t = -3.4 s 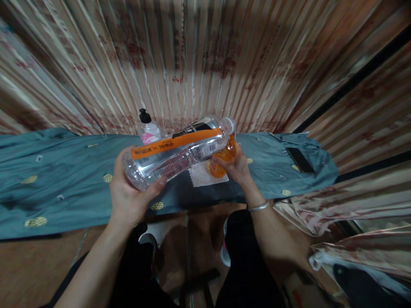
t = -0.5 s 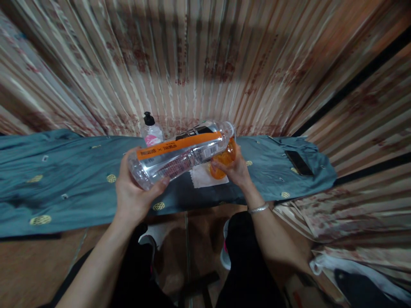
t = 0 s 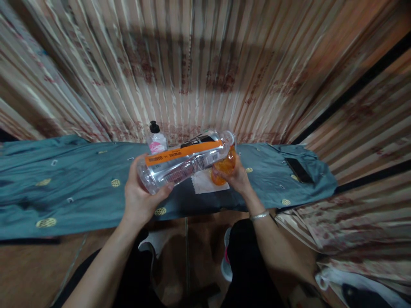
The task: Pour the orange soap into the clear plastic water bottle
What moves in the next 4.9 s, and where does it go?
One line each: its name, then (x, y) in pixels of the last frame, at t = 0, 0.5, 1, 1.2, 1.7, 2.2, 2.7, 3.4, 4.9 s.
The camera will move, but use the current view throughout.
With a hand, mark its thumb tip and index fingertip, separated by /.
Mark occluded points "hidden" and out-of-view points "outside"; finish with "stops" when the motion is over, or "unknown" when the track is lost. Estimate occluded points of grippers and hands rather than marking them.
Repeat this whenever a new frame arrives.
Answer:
right hand: (211, 172)/(225, 150) (212, 174)/(223, 158) (214, 173)/(223, 161) stops

